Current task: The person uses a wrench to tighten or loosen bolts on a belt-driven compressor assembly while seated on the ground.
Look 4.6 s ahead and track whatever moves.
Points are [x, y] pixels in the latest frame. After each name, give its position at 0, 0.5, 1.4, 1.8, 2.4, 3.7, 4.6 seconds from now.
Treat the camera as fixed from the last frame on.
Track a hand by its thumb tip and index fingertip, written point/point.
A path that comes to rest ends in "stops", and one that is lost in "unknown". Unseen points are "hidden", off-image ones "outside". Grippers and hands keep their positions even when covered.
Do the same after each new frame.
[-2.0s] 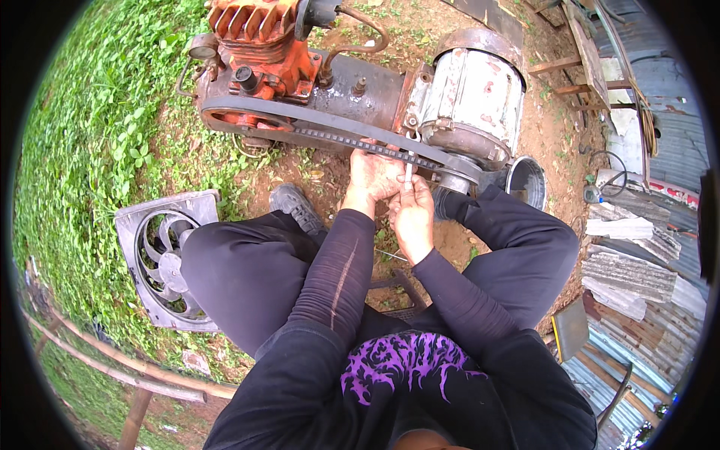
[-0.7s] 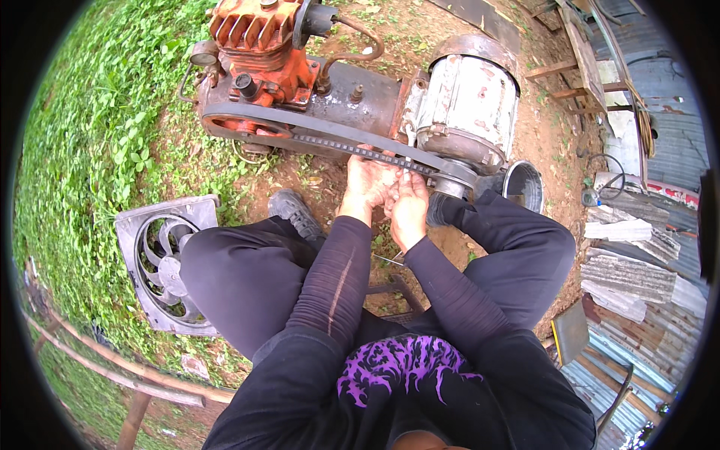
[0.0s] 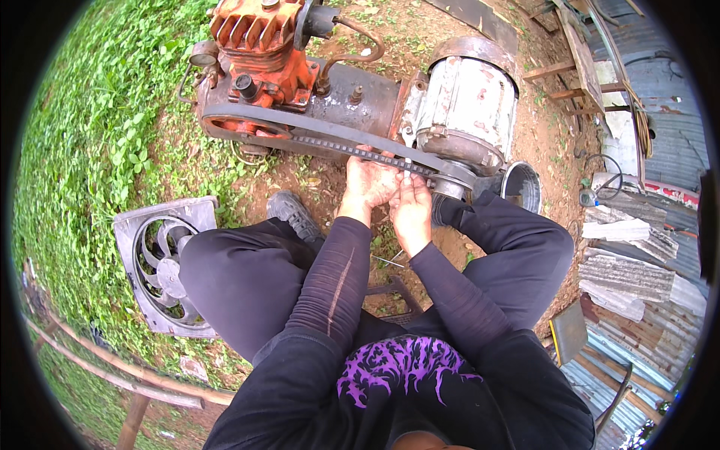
silver combination wrench: [407, 168] [398, 165] [381, 149] [365, 154] [407, 175] [411, 171] [402, 169]
right hand: [406, 178]/[397, 178] [395, 172]/[388, 171] [348, 152]/[348, 159] [335, 160]/[336, 155] [408, 191]/[400, 187] [411, 181]/[403, 184] [399, 174]/[391, 178]

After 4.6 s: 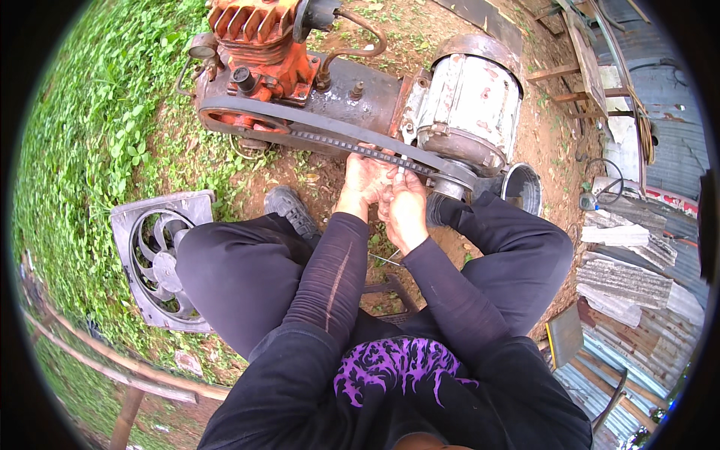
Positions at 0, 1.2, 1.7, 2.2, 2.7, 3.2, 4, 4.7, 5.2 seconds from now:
silver combination wrench: [403, 166] [383, 147] [390, 167] [393, 164] [380, 144] [395, 163] [397, 164] [415, 168] [405, 166]
left hand: [365, 141]/[385, 142] [368, 146]/[388, 150] [372, 146]/[391, 150] [367, 140]/[392, 146] [361, 158]/[387, 164] [375, 141]/[400, 150] [372, 144]/[394, 152] stops
right hand: [399, 171]/[391, 176] [352, 152]/[350, 161] [389, 178]/[382, 173] [383, 180]/[377, 181] [352, 153]/[346, 154] [385, 175]/[378, 181] [386, 185]/[377, 190] [416, 180]/[408, 188] [404, 180]/[399, 189]

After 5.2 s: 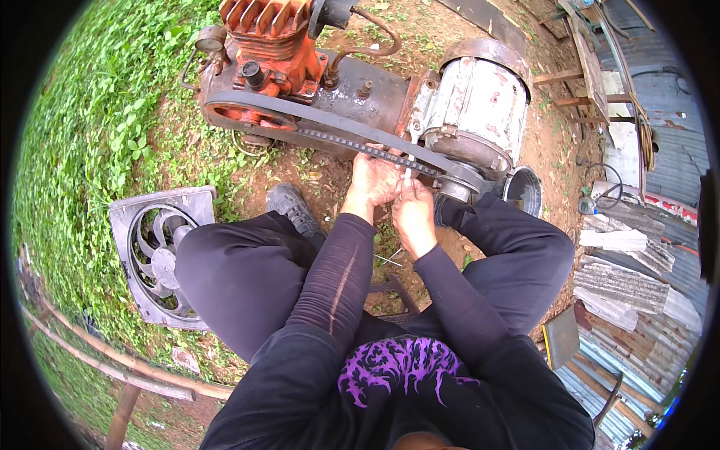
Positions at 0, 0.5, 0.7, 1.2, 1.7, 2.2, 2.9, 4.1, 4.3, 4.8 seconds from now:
silver combination wrench: [409, 166] [392, 152] [385, 145] [367, 165] [415, 172] [417, 169] [411, 169] [391, 147] [385, 141] [400, 163]
left hand: [378, 142]/[396, 148] [375, 154]/[392, 157] [376, 153]/[396, 154] [381, 145]/[402, 147] [375, 143]/[400, 143] [378, 141]/[394, 146] [376, 142]/[394, 149] [370, 152]/[391, 159] [366, 158]/[387, 165] [378, 143]/[399, 151]
right hand: [408, 180]/[402, 189] [370, 164]/[363, 170] [354, 151]/[350, 159] [349, 175]/[350, 177] [418, 197]/[409, 199] [420, 189]/[412, 194] [407, 179]/[397, 180] [368, 154]/[363, 163] [356, 149]/[351, 158] [390, 179]/[382, 177]

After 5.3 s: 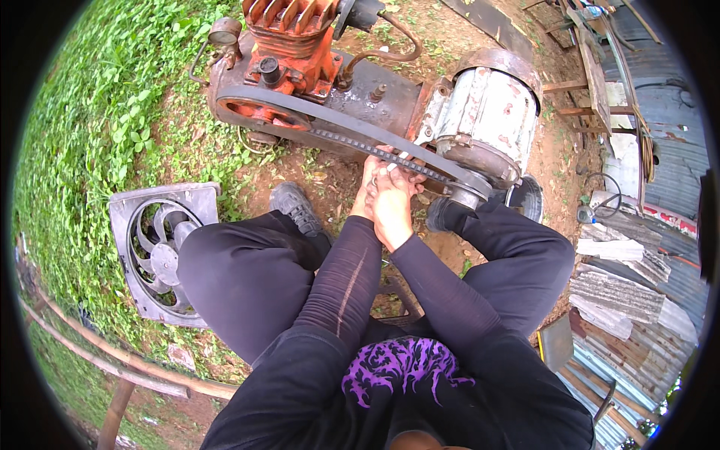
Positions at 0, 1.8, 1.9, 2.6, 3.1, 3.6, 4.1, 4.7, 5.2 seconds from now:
silver combination wrench: [402, 159] [430, 185] [428, 185] [418, 178] [391, 203] [384, 191] [390, 174] [379, 168] [352, 163]
left hand: [384, 153]/[405, 161] [361, 180]/[344, 171] [365, 176]/[346, 166] [373, 184]/[357, 182] [396, 210]/[402, 218] [373, 207]/[370, 214] [382, 179]/[387, 182] [360, 158]/[371, 164] [319, 157]/[334, 162]
right hand: [385, 168]/[378, 172] [434, 206]/[426, 203] [435, 204]/[427, 201] [414, 198]/[406, 197] [416, 206]/[391, 204] [418, 210]/[409, 219] [501, 218]/[499, 230] [420, 164]/[420, 156] [427, 162]/[425, 152]

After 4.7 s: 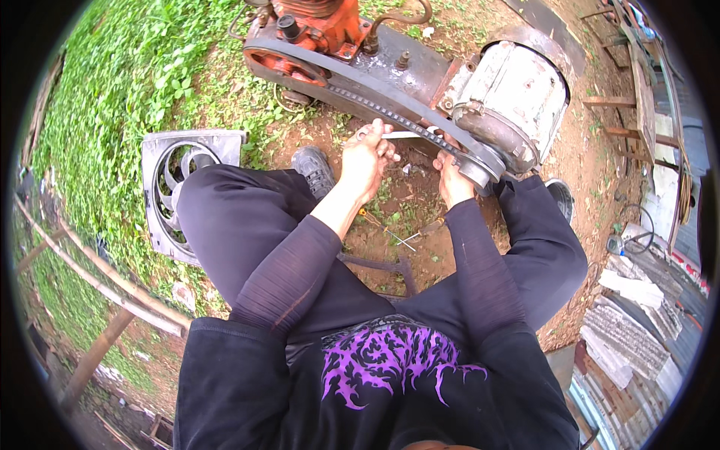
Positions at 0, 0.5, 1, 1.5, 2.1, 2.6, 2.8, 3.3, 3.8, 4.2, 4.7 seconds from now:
silver combination wrench: [397, 135] [365, 122] [406, 108] [410, 102] [417, 91] [426, 79] [427, 79] [429, 77] [433, 76] [451, 77] [456, 79]
left hand: [379, 123]/[390, 130] [332, 110]/[347, 119] [385, 100]/[394, 102] [393, 88]/[398, 95] [406, 75]/[406, 81] [420, 58]/[423, 70] [420, 57]/[425, 69] [421, 54]/[427, 67] [431, 51]/[442, 69] [456, 59]/[454, 70] [466, 58]/[462, 73]
right hand: [444, 143]/[446, 135] [453, 142]/[451, 132] [447, 132]/[445, 131] [458, 134]/[448, 127] [462, 136]/[451, 127] [451, 138]/[450, 136] [451, 136]/[452, 135] [448, 135]/[453, 132] [447, 136]/[451, 134] [446, 145]/[445, 138] [444, 142]/[443, 125]

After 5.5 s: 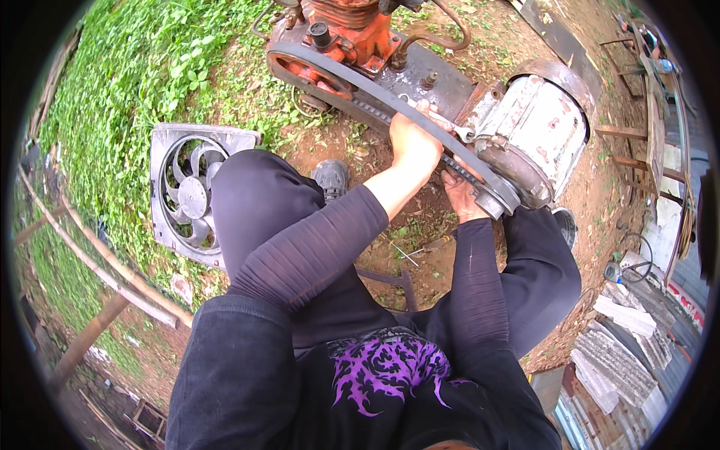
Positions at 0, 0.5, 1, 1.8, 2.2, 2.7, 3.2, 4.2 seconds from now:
silver combination wrench: [434, 118] [437, 113] [449, 99] [463, 96] [480, 104] [448, 87] [435, 116] [448, 100]
left hand: [423, 99]/[431, 108] [427, 97]/[435, 105] [446, 81]/[452, 97] [471, 88]/[466, 95] [488, 93]/[482, 97] [442, 66]/[449, 81] [426, 100]/[434, 107] [451, 89]/[454, 99]
right hand: [485, 161]/[474, 155] [483, 160]/[469, 148] [466, 159]/[467, 151] [468, 161]/[457, 152] [453, 167]/[455, 152] [484, 161]/[473, 158] [486, 160]/[472, 151] [480, 161]/[466, 152]

